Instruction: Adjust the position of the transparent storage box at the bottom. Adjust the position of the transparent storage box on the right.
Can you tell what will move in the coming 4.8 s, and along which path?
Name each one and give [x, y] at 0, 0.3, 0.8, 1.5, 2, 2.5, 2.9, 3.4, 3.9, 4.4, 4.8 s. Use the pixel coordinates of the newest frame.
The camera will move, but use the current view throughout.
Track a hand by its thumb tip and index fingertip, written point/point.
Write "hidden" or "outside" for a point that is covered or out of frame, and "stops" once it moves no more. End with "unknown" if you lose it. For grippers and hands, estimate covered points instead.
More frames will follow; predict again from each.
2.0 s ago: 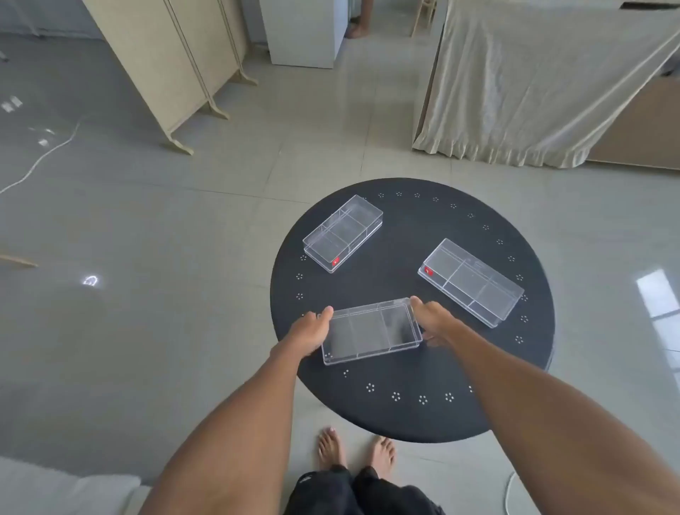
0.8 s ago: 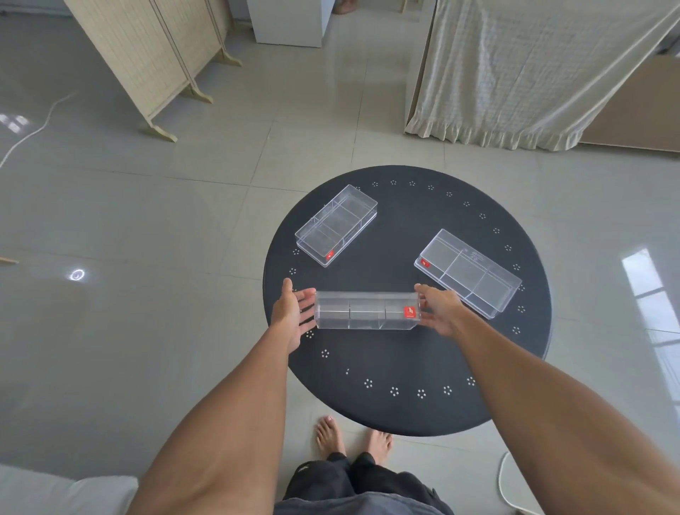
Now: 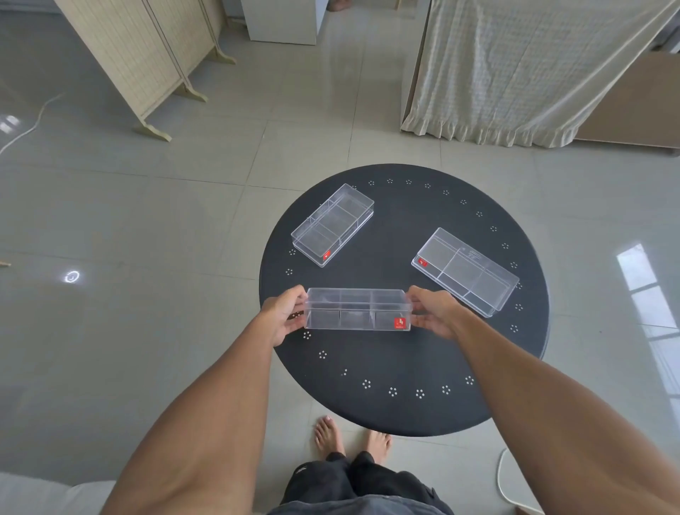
clear plastic compartment box: [358, 309] [354, 310] [355, 323] stops
clear plastic compartment box: [465, 271] [465, 271] [465, 271] [465, 271] [466, 270] [466, 261] [463, 270] [467, 269] [467, 264] [452, 257] [452, 257]
left hand: [306, 298]/[306, 301] [304, 306]/[306, 305] [296, 280]/[298, 280] [406, 242]/[397, 239] [430, 227]/[424, 250] [415, 218]/[425, 239] [420, 228]/[421, 244] [421, 244]/[423, 251] [422, 260]/[420, 250] [398, 228]/[393, 225] [302, 232]/[302, 231]
right hand: [408, 300]/[403, 303] [398, 307]/[398, 304] [407, 297]/[406, 298] [516, 293]/[506, 300] [511, 283]/[497, 298] [521, 272]/[509, 272] [515, 275]/[505, 283] [517, 276]/[510, 281] [511, 281]/[500, 268] [478, 215]/[471, 210] [386, 199]/[386, 203]

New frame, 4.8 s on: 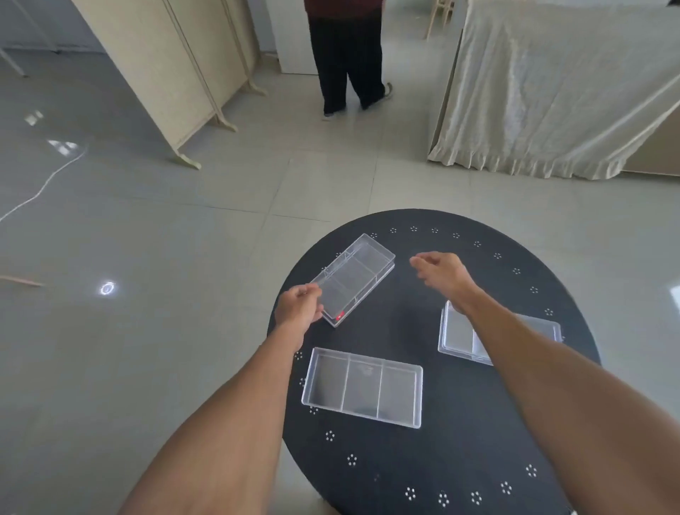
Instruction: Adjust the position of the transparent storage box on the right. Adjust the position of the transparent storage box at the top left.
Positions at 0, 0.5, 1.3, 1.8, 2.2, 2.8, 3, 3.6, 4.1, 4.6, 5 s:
clear plastic compartment box: [352, 279] [353, 279] [362, 275] [366, 285] [370, 279] [369, 283] [367, 280] [359, 261] [361, 256] stops
left hand: [317, 291]/[317, 289] [302, 293]/[311, 307] [294, 265]/[313, 270] [313, 271]/[316, 287] [322, 281]/[322, 280] [319, 287]/[325, 281] [321, 276]/[330, 283] [304, 247]/[320, 254] [306, 242]/[320, 249] [295, 270]/[309, 282] [363, 279]/[371, 294]
right hand: [412, 260]/[412, 261] [380, 231]/[381, 254] [409, 238]/[401, 258] [410, 264]/[410, 279] [417, 269]/[414, 273] [420, 289]/[413, 289] [417, 280]/[412, 290] [418, 253]/[399, 272] [420, 252]/[408, 268] [440, 259]/[433, 280] [525, 284]/[504, 304]

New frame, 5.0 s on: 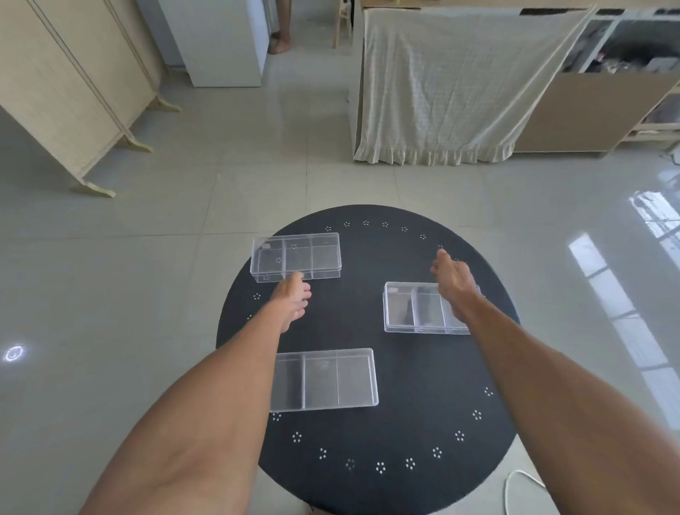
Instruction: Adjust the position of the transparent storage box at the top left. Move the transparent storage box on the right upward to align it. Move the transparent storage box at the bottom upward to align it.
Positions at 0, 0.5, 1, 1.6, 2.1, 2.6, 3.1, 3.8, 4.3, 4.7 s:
clear plastic compartment box: [320, 380] [320, 380] [320, 380] [320, 380] [320, 380] [320, 380] [320, 380] [320, 380] [322, 377] [308, 366]
clear plastic compartment box: [431, 308] [431, 308] [415, 305] [312, 313] [300, 301] [299, 297] stops
left hand: [300, 278]/[311, 291] [379, 281]/[378, 299] [362, 277]/[369, 297] [256, 295]/[263, 306] [245, 280]/[251, 291] [243, 277]/[248, 285] [242, 274]/[249, 288] [233, 300]/[243, 318] [252, 333]/[259, 364] [231, 343]/[255, 370]
right hand: [439, 253]/[427, 274] [501, 288]/[489, 311] [468, 291]/[446, 316] [359, 292]/[350, 312] [344, 287]/[347, 303] [343, 283]/[350, 299] [340, 279]/[339, 299] [365, 300]/[365, 319] [374, 354]/[367, 371] [356, 350]/[349, 360]

